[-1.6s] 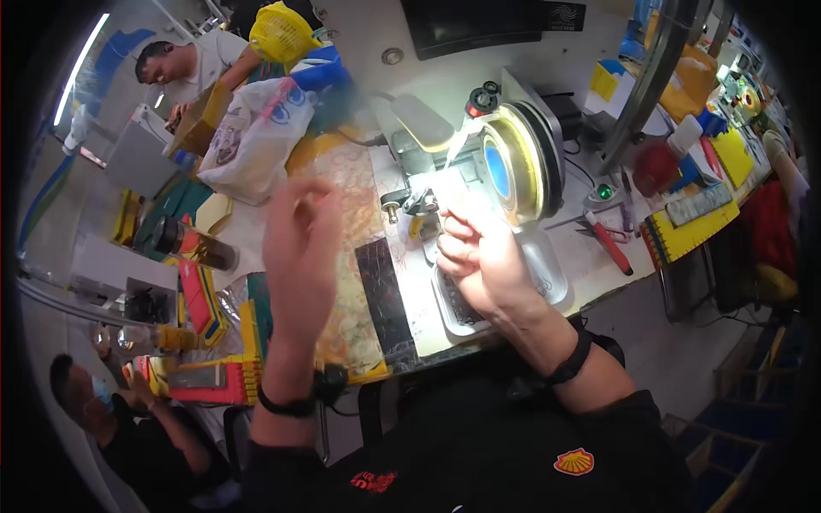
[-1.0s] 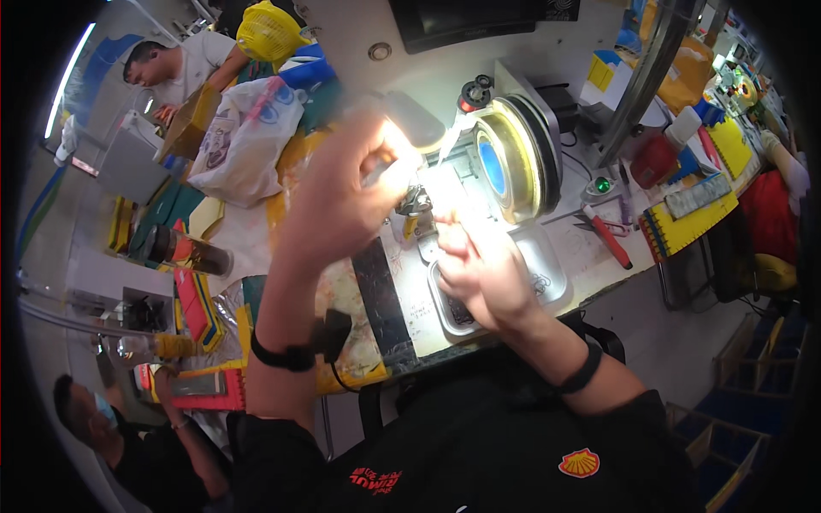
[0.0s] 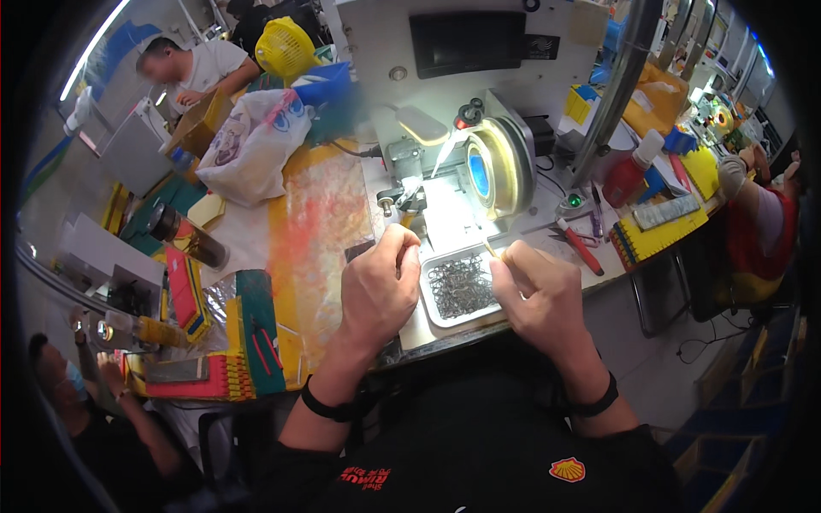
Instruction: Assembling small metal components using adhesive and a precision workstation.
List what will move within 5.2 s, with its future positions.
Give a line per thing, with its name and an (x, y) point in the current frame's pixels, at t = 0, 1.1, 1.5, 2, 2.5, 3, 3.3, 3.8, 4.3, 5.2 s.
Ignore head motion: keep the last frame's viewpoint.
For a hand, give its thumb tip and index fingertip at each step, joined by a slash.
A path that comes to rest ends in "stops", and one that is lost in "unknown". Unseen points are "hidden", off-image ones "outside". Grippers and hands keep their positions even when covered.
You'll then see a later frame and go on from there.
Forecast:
red utility knife: (584, 251) (584, 251) (584, 251) (584, 251) (584, 251) (551, 246) (541, 254) stops
left hand: (413, 250)/(411, 246) (417, 253)/(418, 249) (403, 264)/(405, 258) (362, 216)/(364, 215) (319, 208)/(313, 191) (311, 211)/(319, 204) (318, 213)/(324, 206) (330, 212)/(348, 202) (343, 218)/(350, 198) (331, 213)/(335, 187)
right hand: (495, 264)/(510, 274) (609, 223)/(601, 205) (615, 237)/(596, 230) (617, 244)/(592, 244) (604, 234)/(604, 224) (547, 252)/(556, 241) (577, 242)/(580, 231) (595, 222)/(584, 227) (587, 224)/(578, 229) (585, 224)/(577, 230)

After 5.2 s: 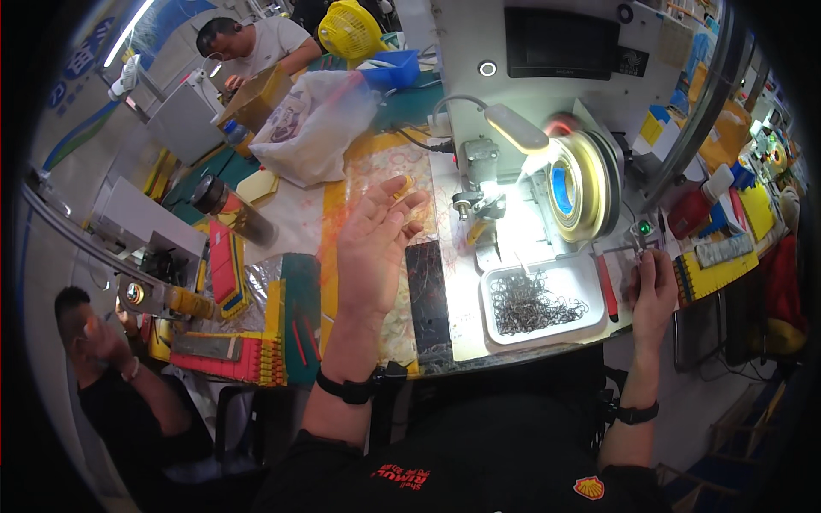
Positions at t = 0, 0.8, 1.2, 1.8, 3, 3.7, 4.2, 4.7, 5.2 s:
pink thread snips: (640, 255) (640, 255) (642, 251) (638, 272) (518, 220) (591, 249) (628, 265) stops
left hand: (396, 208)/(403, 181) (326, 197)/(346, 161) (340, 198)/(361, 176) (466, 206)/(473, 185) (474, 209)/(474, 208) (337, 231)/(340, 212) (387, 205)/(380, 183) (469, 242)/(470, 248) (505, 161)/(516, 137)
right hand: (648, 253)/(639, 258) (648, 253)/(639, 256) (649, 255)/(639, 256) (647, 278)/(626, 272) (536, 235)/(514, 250) (591, 297)/(592, 290) (584, 294)/(584, 274) (511, 209)/(503, 203) (508, 205)/(504, 199)

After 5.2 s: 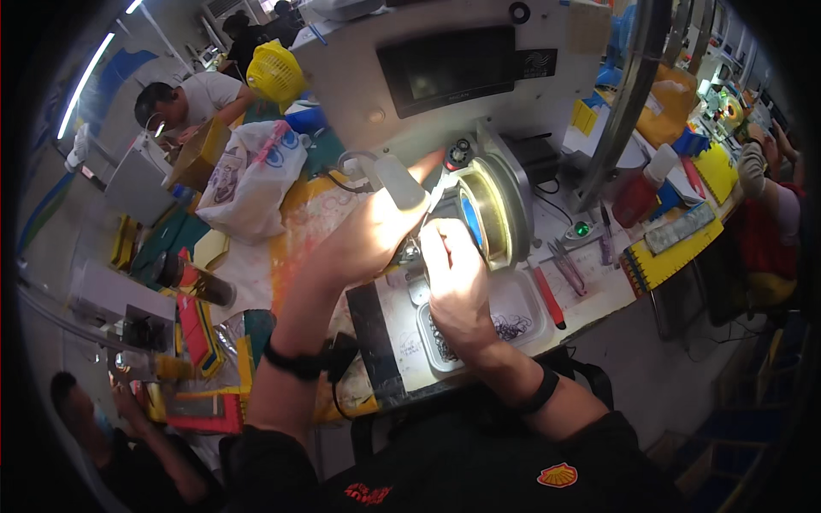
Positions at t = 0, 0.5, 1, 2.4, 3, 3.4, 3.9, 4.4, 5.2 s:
red utility knife: (548, 296) (548, 296) (548, 296) (548, 296) (548, 296) (548, 296) (548, 296) (582, 296) (515, 279)
small white glue bottle: (661, 163) (661, 163) (661, 163) (504, 187) (714, 170) (672, 155) (659, 163) stops
small metal hook with line: hidden (434, 276) (409, 272) (430, 239) (417, 250) (408, 257) (427, 250) (440, 246) (434, 259)
left hand: (414, 198)/(426, 169) (432, 284)/(428, 270) (390, 276)/(394, 274) (420, 243)/(418, 237) (400, 254)/(402, 250) (391, 256)/(391, 253) (411, 255)/(408, 252) (427, 255)/(423, 252) (424, 263)/(418, 237)
right hand: (425, 240)/(421, 234) (447, 269)/(439, 248) (672, 203)/(648, 215) (478, 187)/(500, 165) (728, 161)/(709, 154) (670, 144)/(675, 146) (607, 223)/(615, 211) (584, 269)/(571, 257) (463, 269)/(468, 248)

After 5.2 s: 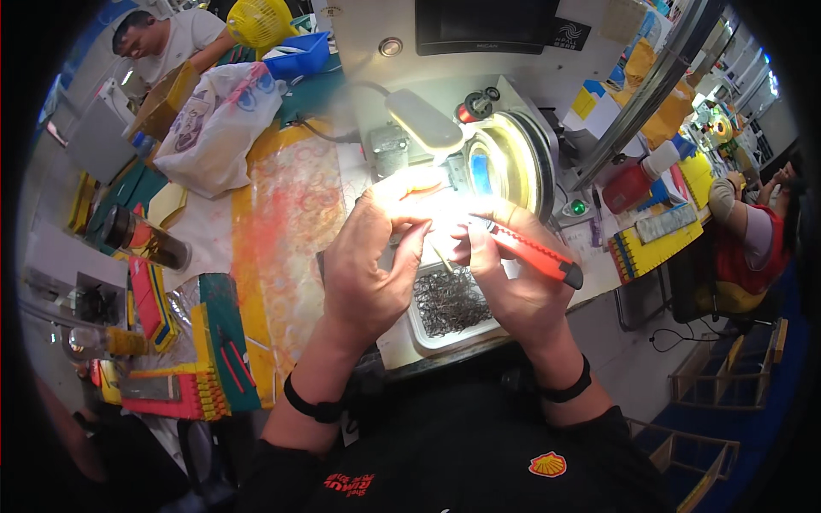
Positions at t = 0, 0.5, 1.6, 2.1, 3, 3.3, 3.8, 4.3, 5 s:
red utility knife: (532, 253) (523, 250) hidden hidden (554, 265) stops
small metal hook with line: (436, 222) (437, 220) (444, 228) hidden hidden (760, 311) (683, 241) (684, 241) hidden
left hand: (422, 226)/(422, 195) (423, 226)/(428, 200) (427, 228)/(425, 218) (432, 240)/(430, 219) (422, 196)/(423, 199) (353, 237)/(365, 228) (328, 219)/(340, 211) (284, 213)/(302, 204) (364, 296)/(374, 285)
right hand: (469, 237)/(476, 214) (467, 241)/(472, 218) (461, 246)/(457, 221) (484, 247)/(478, 229) (660, 158)/(670, 146) (765, 314)/(762, 310) (684, 244)/(683, 243) (683, 245)/(684, 245) (511, 283)/(512, 272)

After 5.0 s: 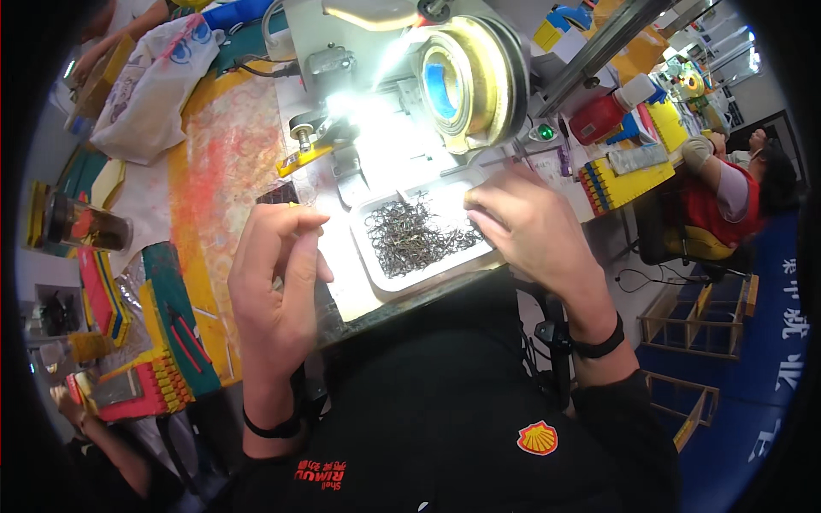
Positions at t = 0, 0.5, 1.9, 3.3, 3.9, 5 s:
small metal hook with line: hidden hidden (356, 178) hidden hidden (652, 51)
left hand: (310, 238)/(319, 223) (306, 237)/(317, 222) (337, 190)/(331, 186) (326, 167)/(325, 153) (316, 163)/(316, 146) (407, 254)/(419, 242)
right hand: (478, 214)/(479, 201) (479, 202)/(483, 192) (370, 182)/(358, 177) (367, 119)/(360, 109) (361, 123)/(363, 108) (646, 61)/(645, 59)

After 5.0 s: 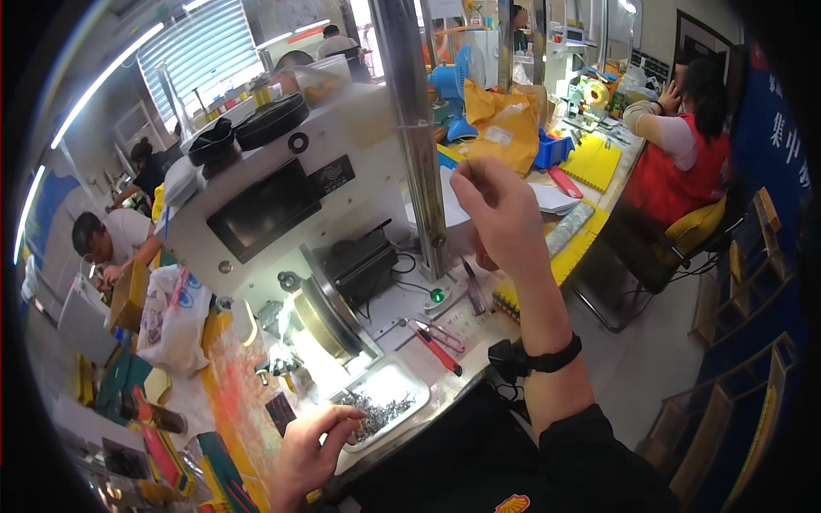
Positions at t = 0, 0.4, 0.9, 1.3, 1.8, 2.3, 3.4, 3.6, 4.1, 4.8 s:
small metal hook with line: (460, 165) (464, 179) (453, 230) (452, 227) (495, 304) (501, 311) (668, 264) (675, 265) (694, 268) (713, 267)
left hand: (353, 425)/(360, 415) (366, 428)/(378, 422) (423, 271)/(420, 236) (439, 194)/(457, 194) (428, 319)/(447, 316) (430, 436)/(438, 433) (214, 431)/(224, 428) (207, 430)/(215, 423) (194, 423)/(204, 420) (187, 421)/(194, 413)
right hand: (459, 183)/(461, 178) (466, 193)/(462, 196) (457, 240)/(459, 240) (453, 250)/(453, 243) (497, 319)/(499, 307) (526, 300)/(506, 301) (680, 271)/(672, 263) (688, 274)/(681, 267) (706, 278)/(700, 271) (724, 276)/(718, 266)

